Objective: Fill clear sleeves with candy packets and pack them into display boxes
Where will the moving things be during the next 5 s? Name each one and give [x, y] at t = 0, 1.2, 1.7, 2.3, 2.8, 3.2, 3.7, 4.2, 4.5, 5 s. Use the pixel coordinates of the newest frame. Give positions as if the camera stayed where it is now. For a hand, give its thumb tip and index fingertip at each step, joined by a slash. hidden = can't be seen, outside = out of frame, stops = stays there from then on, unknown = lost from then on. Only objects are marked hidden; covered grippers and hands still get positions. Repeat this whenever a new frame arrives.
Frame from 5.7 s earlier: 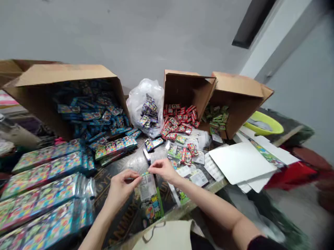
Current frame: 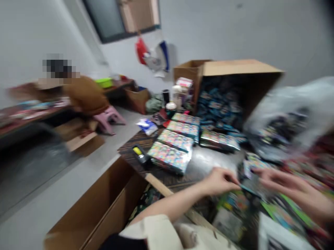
clear candy sleeve with printed card: [233, 210] [244, 210] [228, 160] [224, 137] stops
clear candy sleeve with printed card: hidden hidden hidden [303, 220] [303, 220] [303, 220] [298, 215] [318, 216] [323, 196] [289, 208]
purple candy packet: [246, 170] [246, 170] [246, 170] [246, 170] [259, 172] stops
left hand: [242, 191]/[241, 188] [251, 204]/[246, 194] [229, 169]/[247, 160] [244, 152]/[240, 139] [275, 194]/[273, 183] [244, 200]/[244, 195] [238, 198]/[239, 193] [243, 191]/[241, 183] [251, 161]/[255, 164] [257, 205]/[259, 203]

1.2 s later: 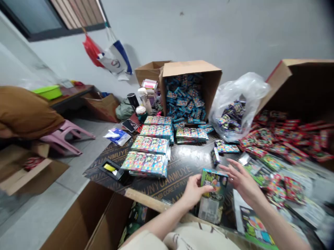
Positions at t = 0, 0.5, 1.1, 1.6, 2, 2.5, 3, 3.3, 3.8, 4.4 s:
clear candy sleeve with printed card: [212, 196] [193, 156] [192, 132] stops
clear candy sleeve with printed card: hidden hidden [252, 183] [252, 183] [252, 183] [249, 181] [257, 179] [252, 169] [236, 185] [227, 197]
purple candy packet: [214, 158] [214, 158] [214, 158] [222, 155] stops
left hand: [216, 189]/[213, 181] [194, 165]/[205, 154] [209, 142]/[204, 131] [233, 171]/[231, 162] [214, 184]/[214, 179] [210, 184]/[211, 178] [211, 178]/[210, 170] [210, 152]/[215, 152] [219, 188]/[223, 184] [217, 193]/[215, 185]
right hand: [228, 167]/[227, 161] [232, 175]/[228, 172] [295, 197]/[288, 193] [239, 186]/[241, 167] [239, 181]/[241, 164] [239, 182]/[243, 166] [251, 159]/[259, 160] [268, 146]/[271, 149] [234, 169]/[243, 162] [226, 203]/[218, 175]

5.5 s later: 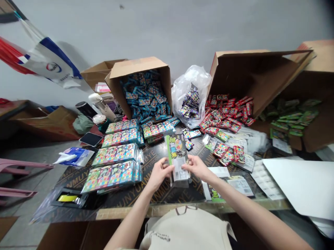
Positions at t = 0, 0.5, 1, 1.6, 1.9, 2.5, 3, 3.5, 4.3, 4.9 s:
clear candy sleeve with printed card: [177, 158] [186, 173] [184, 178] [186, 181] [187, 184] [185, 182] [171, 169] [165, 167] [168, 165] [170, 164]
purple candy packet: [188, 144] [188, 144] [188, 144] [188, 144] [188, 144] [188, 144] [186, 143] [180, 159] [195, 159] [195, 164]
left hand: [173, 165]/[174, 163] [179, 170]/[181, 164] [178, 160]/[180, 156] [183, 165]/[181, 165] [183, 172]/[185, 173] [174, 170]/[175, 171] [164, 175]/[163, 166] [181, 151]/[181, 155] [176, 177]/[176, 154] [177, 176]/[175, 149]
right hand: [181, 170]/[179, 164] [194, 152]/[189, 151] [190, 158]/[187, 155] [189, 164]/[187, 164] [192, 169]/[188, 167] [194, 181]/[193, 160] [184, 151]/[185, 139] [188, 164]/[190, 148] [196, 169]/[196, 151] [201, 175]/[194, 151]

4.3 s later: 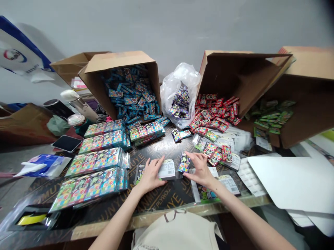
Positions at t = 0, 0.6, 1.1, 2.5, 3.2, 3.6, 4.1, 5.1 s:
clear candy sleeve with printed card: [157, 171] [158, 169] [161, 171] [152, 173] [148, 175] [148, 175] [148, 175] [156, 174]
purple candy packet: [184, 163] [185, 169] [180, 165] [187, 152] stops
blue candy packet: [176, 135] [176, 135] [176, 135] [177, 136] [171, 158] [176, 155] [171, 176] [180, 169]
left hand: [165, 182]/[166, 157] [166, 182]/[164, 153] [167, 180]/[161, 154] [164, 182]/[165, 158] [171, 161]/[172, 163] [170, 161]/[171, 161] [168, 164]/[169, 165] [162, 185]/[164, 156]
right hand: [186, 173]/[186, 155] [190, 180]/[183, 155] [181, 181]/[181, 155] [184, 139]/[180, 132] [177, 163]/[176, 143] [177, 165]/[179, 144] [176, 186]/[169, 162] [182, 183]/[180, 154]

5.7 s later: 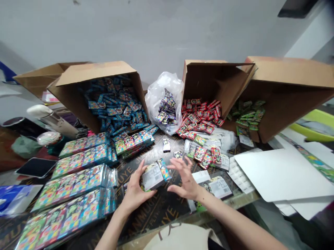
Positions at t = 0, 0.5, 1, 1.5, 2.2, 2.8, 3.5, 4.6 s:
clear candy sleeve with printed card: [146, 180] [141, 189] [137, 192] [145, 185] [142, 185] [136, 191] [144, 184] [139, 188]
purple candy packet: [178, 156] [179, 160] [166, 171] [169, 176] hidden hidden hidden hidden
red candy packet: [200, 153] [200, 153] [200, 153] [200, 153] [201, 153] [160, 178] [170, 169] hidden
left hand: [153, 190]/[145, 162] [157, 188]/[153, 169] [161, 183]/[155, 165] [156, 193]/[151, 164] [153, 187]/[149, 166] [156, 173]/[149, 162] [154, 193]/[149, 165] [158, 177]/[155, 168]
right hand: [166, 196]/[167, 166] [180, 167]/[174, 150] [173, 179]/[170, 157] [175, 185]/[168, 163] [197, 159]/[198, 143] [171, 190]/[170, 171] [173, 185]/[171, 159] [188, 152]/[193, 140]

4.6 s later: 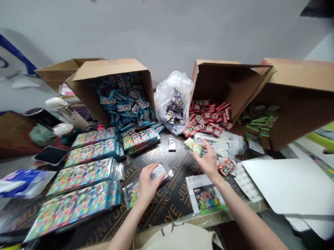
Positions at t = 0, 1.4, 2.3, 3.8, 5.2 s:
clear candy sleeve with printed card: [146, 184] [147, 188] [169, 198] [170, 202] [171, 201]
green candy packet: [194, 147] [174, 176] [168, 168] hidden hidden
left hand: [164, 175]/[161, 166] [156, 195]/[152, 161] [163, 181]/[165, 173] [167, 174]/[165, 174] [166, 177]/[168, 176]
right hand: [196, 154]/[201, 142] [181, 183]/[168, 156] [174, 160]/[176, 154] [173, 171]/[173, 170] [195, 179]/[195, 180]

